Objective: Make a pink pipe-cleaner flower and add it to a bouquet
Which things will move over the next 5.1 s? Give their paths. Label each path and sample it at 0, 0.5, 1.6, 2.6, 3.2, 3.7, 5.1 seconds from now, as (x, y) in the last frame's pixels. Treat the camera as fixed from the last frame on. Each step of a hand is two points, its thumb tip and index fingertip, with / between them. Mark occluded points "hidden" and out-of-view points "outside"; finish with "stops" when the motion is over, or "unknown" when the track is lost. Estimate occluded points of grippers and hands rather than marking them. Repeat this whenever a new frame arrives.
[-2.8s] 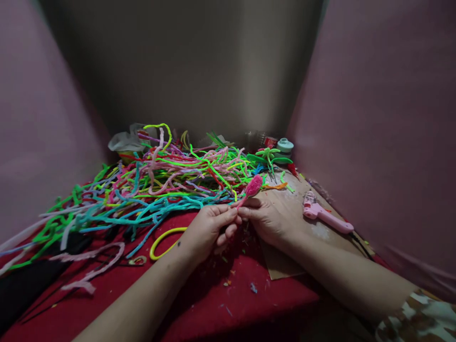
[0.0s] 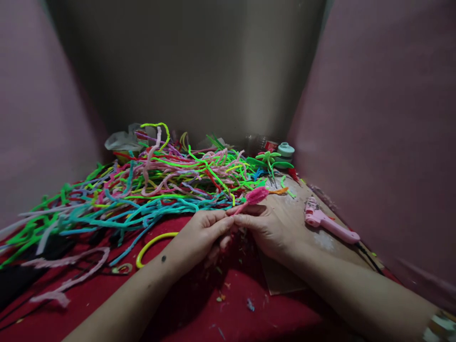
pink pipe-cleaner flower on a wire stem: (247, 202) (248, 202) (250, 205) (245, 208) (251, 197) (257, 194) (257, 191)
white perforated thread spool: hidden hidden (246, 240) (245, 238) (249, 225) (253, 219) (255, 220)
left hand: (238, 219)/(234, 237) (235, 222)/(230, 234) (259, 194)/(260, 195) (226, 173)/(222, 193) (242, 201)/(235, 205) (237, 214)/(234, 216) (248, 210)/(248, 221)
right hand: (233, 217)/(232, 222) (234, 219)/(235, 225) (234, 230)/(242, 235) (236, 230)/(242, 239) (243, 212)/(254, 227) (248, 206)/(256, 215) (246, 202)/(251, 216)

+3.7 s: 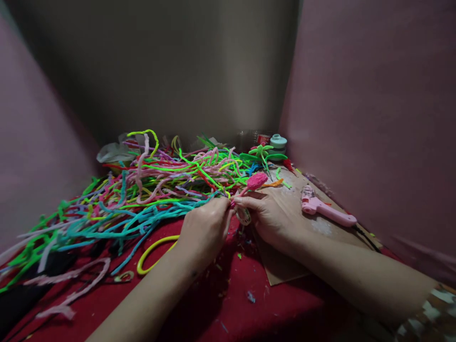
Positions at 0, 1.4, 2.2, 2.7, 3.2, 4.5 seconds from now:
pink pipe-cleaner flower on a wire stem: (247, 189) (245, 186) (244, 184) (237, 205) (234, 208) hidden
scissors with red and yellow handles: (161, 253) (161, 253) (161, 253) (182, 250) (170, 252) (207, 238)
white perforated thread spool: (244, 215) (246, 215) (244, 213) (246, 230) (252, 237) hidden
left hand: (231, 211)/(229, 214) (238, 206)/(240, 217) (238, 204)/(241, 218) (174, 255)/(169, 257) (164, 261)/(168, 242) (191, 256)/(200, 230)
right hand: (238, 202)/(246, 211) (236, 199)/(241, 211) (238, 198)/(231, 202) (240, 215)/(233, 224) (242, 223)/(236, 233) unknown

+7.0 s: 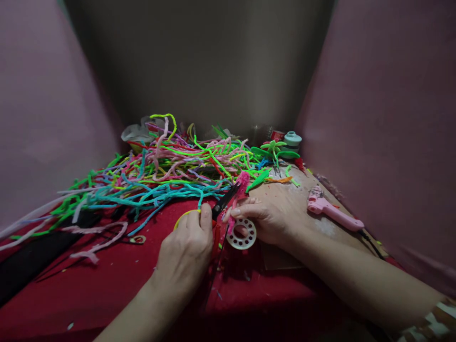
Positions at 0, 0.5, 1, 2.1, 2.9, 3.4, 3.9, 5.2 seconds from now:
scissors with red and yellow handles: (214, 215) (213, 214) (214, 216) (215, 216) (213, 216) (188, 200) (196, 201) (205, 215)
left hand: (199, 224)/(205, 207) (197, 225)/(204, 208) (198, 228)/(205, 210) (197, 226)/(204, 211) (195, 230)/(204, 213) (176, 214)/(179, 210) (183, 212)/(190, 195) (185, 230)/(201, 203)

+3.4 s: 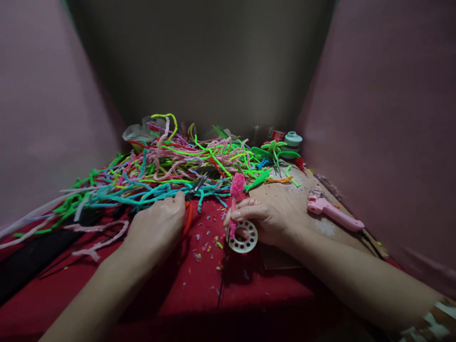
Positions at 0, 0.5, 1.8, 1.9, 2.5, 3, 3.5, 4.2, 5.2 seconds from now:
scissors with red and yellow handles: (188, 199) (196, 200) (205, 215) (205, 216) (210, 222) stops
left hand: (176, 213)/(179, 209) (183, 211)/(190, 194) (185, 229)/(200, 202) (184, 229)/(199, 205) (201, 237)/(213, 213) (188, 228)/(203, 204) (190, 230)/(203, 205) (193, 231)/(204, 209) (193, 229)/(203, 205)

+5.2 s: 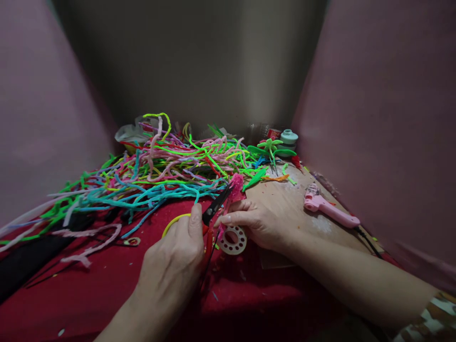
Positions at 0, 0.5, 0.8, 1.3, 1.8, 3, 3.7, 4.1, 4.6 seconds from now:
pink pipe-cleaner flower on a wire stem: (231, 197) (231, 199) (232, 199) (232, 199) (230, 199) (235, 192) (237, 185) (244, 174) (250, 171)
scissors with red and yellow handles: (204, 221) (205, 223) (208, 225) (207, 223) (207, 222) (191, 243) stops
white perforated thread spool: (232, 238) (231, 241) (231, 241) (231, 243) (232, 243) (240, 226) (233, 220) (250, 208) (251, 201)
left hand: (188, 231)/(198, 206) (186, 236)/(199, 210) (189, 239)/(200, 215) (189, 235)/(200, 210) (191, 232)/(200, 210) (233, 223)/(227, 219) (223, 204)/(223, 211) (233, 193)/(226, 199) (240, 191)/(236, 198)
right hand: (220, 222)/(225, 230) (220, 227)/(219, 230) (221, 227)/(222, 232) (221, 229)/(222, 231) (218, 229)/(222, 232) (225, 207)/(234, 217) (230, 201)/(232, 215) (237, 194)/(234, 196) (240, 187)/(240, 187)

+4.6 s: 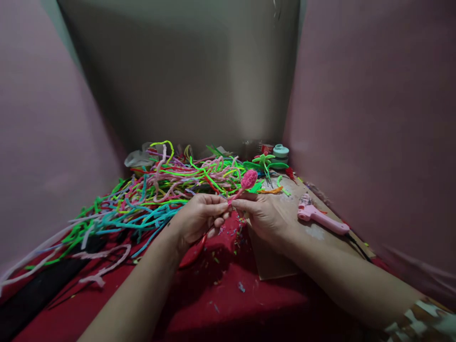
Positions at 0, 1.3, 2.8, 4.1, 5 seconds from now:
white perforated thread spool: (244, 217) (239, 215) (236, 215) (231, 216) (237, 217)
right hand: (233, 204)/(233, 204) (231, 203)/(230, 203) (231, 207)/(238, 214) (230, 206)/(237, 219) (231, 209)/(235, 211)

